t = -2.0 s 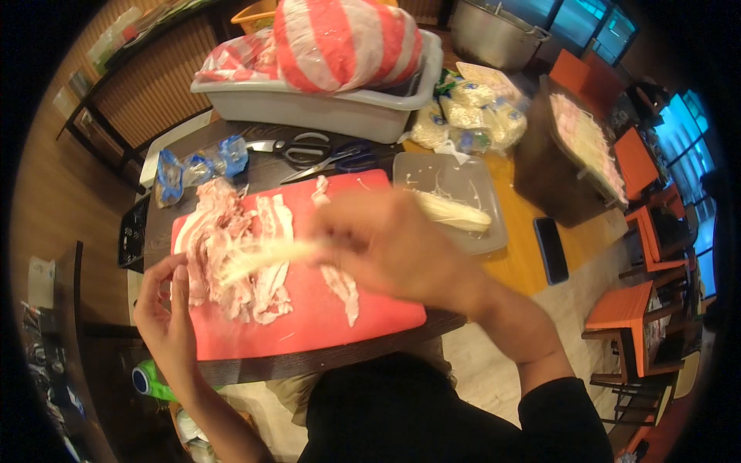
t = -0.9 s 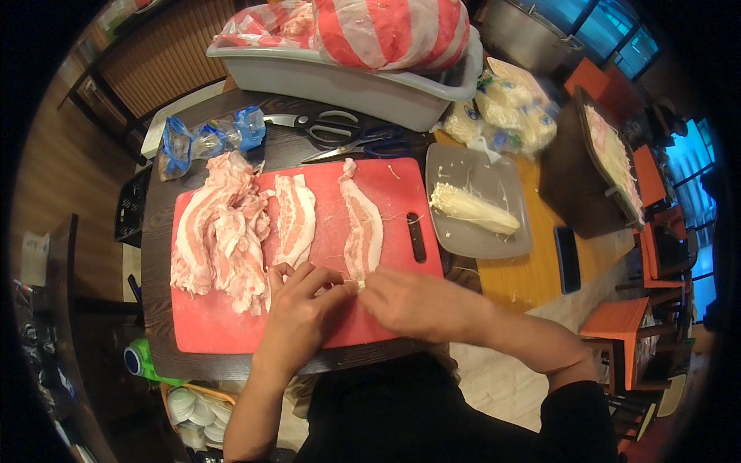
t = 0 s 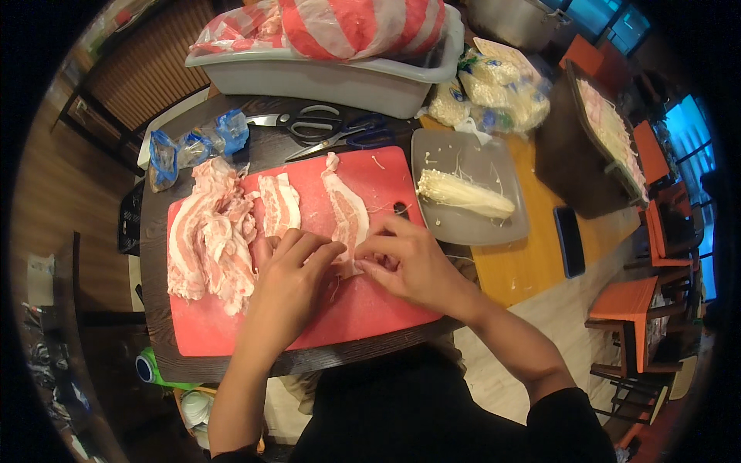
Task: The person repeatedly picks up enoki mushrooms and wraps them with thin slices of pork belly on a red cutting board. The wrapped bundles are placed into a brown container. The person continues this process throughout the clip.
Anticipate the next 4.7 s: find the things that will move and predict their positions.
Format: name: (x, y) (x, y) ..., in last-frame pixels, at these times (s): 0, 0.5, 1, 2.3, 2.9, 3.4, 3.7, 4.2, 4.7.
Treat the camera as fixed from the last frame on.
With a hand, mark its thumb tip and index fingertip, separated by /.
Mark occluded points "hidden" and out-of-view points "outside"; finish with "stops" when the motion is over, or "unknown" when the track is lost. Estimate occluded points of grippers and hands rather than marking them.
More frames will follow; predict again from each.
thin pork belly slice: (348, 218) (350, 218) (348, 212) (347, 222) (349, 208) (348, 195) (359, 225) (348, 271) (342, 265)
small enoki mushroom bunch: hidden hidden hidden (332, 235) hidden hidden hidden (340, 293) (335, 292)
left hand: (341, 275)/(341, 256) (339, 279)/(342, 251) (341, 262)/(344, 239) (338, 255)/(342, 218) (338, 245)/(336, 233) (336, 219)/(337, 200) (341, 247)/(342, 228) (334, 305)/(338, 286) (329, 302)/(332, 275)
right hand: (364, 266)/(362, 253) (361, 268)/(360, 259) (360, 259)/(357, 247) (363, 242)/(357, 228) (366, 230)/(360, 217) (356, 198)/(352, 193) (381, 221)/(350, 212) (385, 234)/(343, 235) (360, 304)/(348, 283)

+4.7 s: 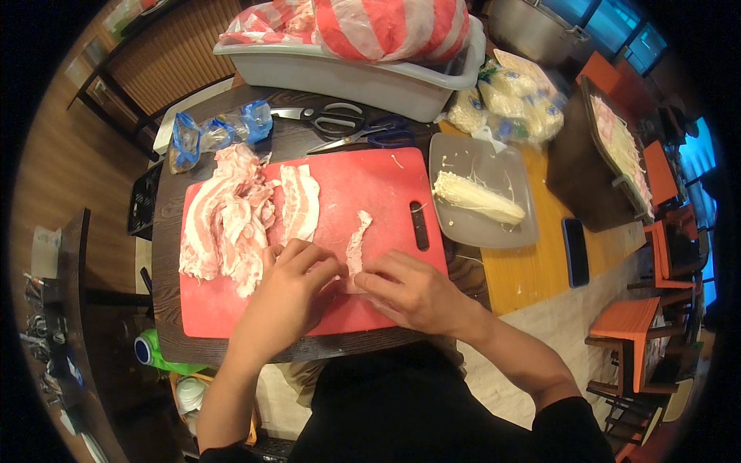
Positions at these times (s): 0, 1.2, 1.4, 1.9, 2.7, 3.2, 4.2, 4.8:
thin pork belly slice: (354, 260) (357, 205) (358, 191) (415, 181) hidden hidden hidden hidden
small enoki mushroom bunch: (345, 286) (334, 211) (327, 200) (370, 190) hidden hidden hidden hidden
thin pork belly slice: (300, 211) (300, 211) (300, 211) (300, 211) (300, 211) (300, 211) (289, 187) (315, 101)
left hand: (338, 295)/(344, 269) (319, 182)/(335, 154) (258, 209)/(265, 172) (242, 279)/(242, 257) (251, 245)/(247, 222) (228, 279)/(228, 263) (302, 288)/(299, 270) (323, 166)/(299, 97)
right hand: (369, 299)/(359, 277) (368, 208)/(364, 192) (367, 183)/(360, 164) (416, 193)/(412, 176) (611, 140)/(614, 132) (605, 141)/(606, 133) (305, 133)/(311, 117) (331, 59)/(325, 34)

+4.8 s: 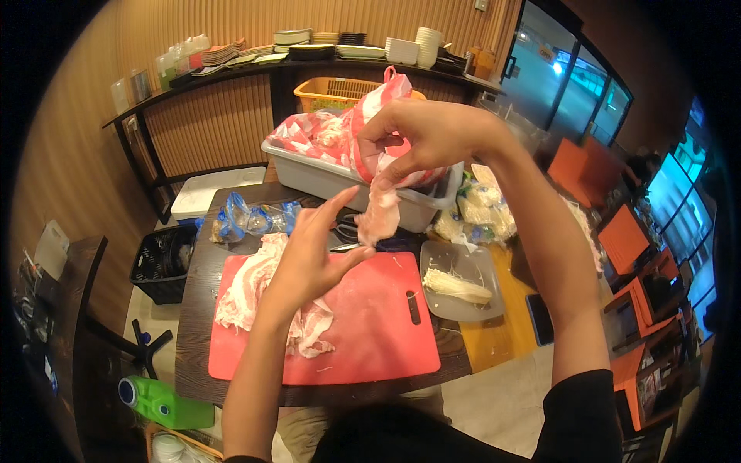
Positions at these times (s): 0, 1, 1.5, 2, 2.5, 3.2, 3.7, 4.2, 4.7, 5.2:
thin pork belly slice: (380, 211) (377, 324) (378, 325) (376, 330) (382, 318) (382, 318) (382, 318) (382, 318) (383, 307) (382, 309)
small enoki mushroom bunch: hidden hidden hidden hidden hidden (449, 278) (494, 253) (357, 273) (387, 331) (388, 338)
left hand: (364, 250)/(355, 204) (365, 363)/(346, 336) (367, 375)/(360, 356) (369, 379)/(365, 369) (381, 380)/(370, 356) (433, 292)/(439, 267) (434, 291)/(434, 273) (306, 257)/(301, 240) (364, 348)/(372, 330) (362, 358)/(370, 348)
right hand: (387, 188)/(382, 172) (390, 326)/(380, 306) (382, 328)/(391, 302) (369, 310)/(383, 300) (455, 280)/(456, 269) (455, 292)/(458, 282) (490, 263)/(490, 264) (403, 294)/(404, 281) (388, 366)/(382, 353) (393, 343)/(388, 331)

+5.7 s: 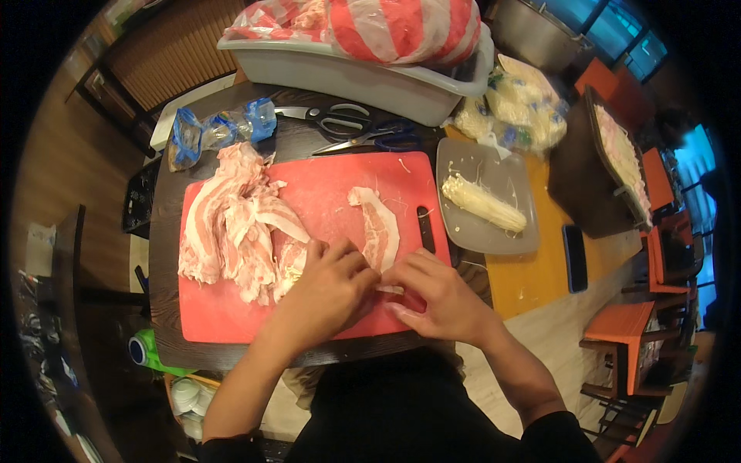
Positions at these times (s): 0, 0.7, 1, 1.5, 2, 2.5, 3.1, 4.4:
thin pork belly slice: (380, 235) (373, 222) (371, 216) (372, 221) (361, 248) (362, 235) (360, 243) (395, 184)
small enoki mushroom bunch: (389, 289) (384, 257) (382, 244) (385, 257) (387, 270) (381, 263) (373, 254) (371, 189)
left hand: (362, 297)/(374, 276) (357, 270)/(362, 244) (355, 266)/(362, 236) (367, 259)/(371, 237) (357, 294)/(363, 270) (347, 261)/(350, 237) (343, 254)/(349, 231) (199, 246)/(194, 209)
right hand: (396, 295)/(385, 283) (382, 259)/(382, 246) (385, 254)/(385, 238) (391, 259)/(387, 247) (386, 275)/(383, 259) (372, 259)/(365, 240) (372, 265)/(368, 245) (419, 196)/(420, 181)

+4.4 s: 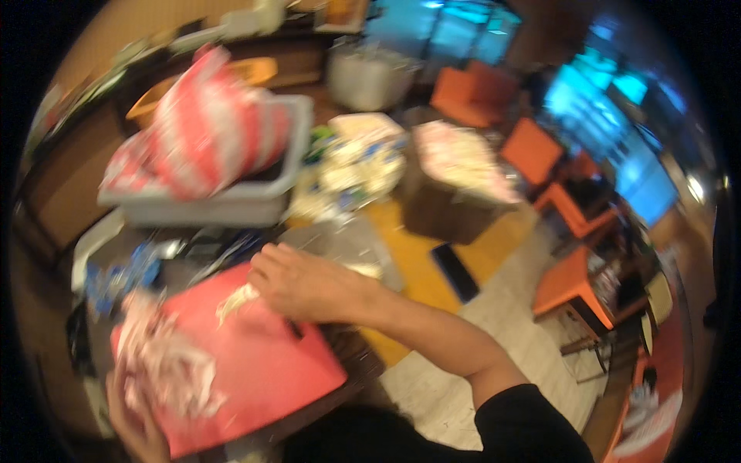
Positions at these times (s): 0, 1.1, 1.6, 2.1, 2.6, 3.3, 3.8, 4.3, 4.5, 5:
thin pork belly slice: hidden hidden (199, 367) (211, 362) (208, 357) (180, 253) (246, 328) (258, 335) stops
large enoki mushroom cluster: (361, 272) (361, 272) (361, 272) (361, 272) (361, 272) (361, 272) (361, 272) (321, 278) (326, 277) (333, 289)
left hand: (133, 380)/(120, 352) (124, 407)/(98, 387) (188, 411)/(171, 391) (201, 402)/(185, 383) (202, 427)/(190, 414) (196, 418)/(193, 407) (256, 422)/(267, 386) (269, 330)/(276, 301) (302, 291)/(301, 256) (323, 295)/(317, 256)
right hand: (273, 293)/(271, 280) (467, 164)/(461, 165) (203, 350)/(184, 326) (202, 338)/(185, 308) (213, 316)/(208, 309) (209, 256)/(191, 249) (303, 395)/(301, 385) (337, 287)/(332, 264) (343, 273)/(344, 255) (341, 284)/(343, 280)

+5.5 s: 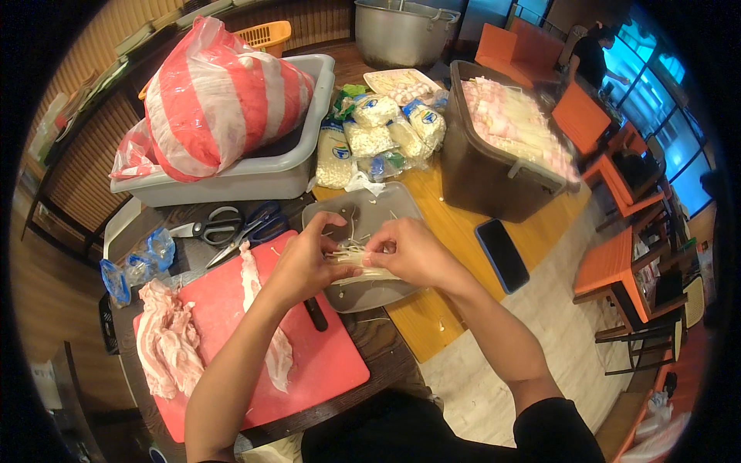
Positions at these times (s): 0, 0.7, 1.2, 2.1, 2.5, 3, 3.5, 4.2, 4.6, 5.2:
thin pork belly slice: (271, 330) (271, 330) (271, 330) (263, 315) (254, 306) (257, 305) (256, 303) (252, 291) (256, 301) (256, 312)
small enoki mushroom bunch: (353, 251) (413, 188) (258, 271) (290, 358) (290, 355) (291, 351) (284, 337) (255, 316) (253, 321) (250, 329)
large enoki mushroom cluster: (361, 269) (383, 252) (381, 253) stops
left hand: (358, 272)/(340, 225) (367, 252)/(365, 248) (207, 268)/(201, 247) (278, 373)/(277, 360) (274, 372)/(271, 355) (278, 362)/(275, 349) (273, 355)/(268, 336) (258, 328)/(253, 313) (267, 343)/(263, 329) (258, 336)/(250, 319)
right hand: (367, 261)/(370, 251) (411, 197)/(411, 198) (302, 277)/(299, 267) (307, 396)/(291, 383) (290, 363)/(280, 354) (293, 350)/(283, 344) (287, 341)/(281, 333) (272, 314)/(264, 305) (285, 338)/(271, 329) (274, 333)/(268, 322)

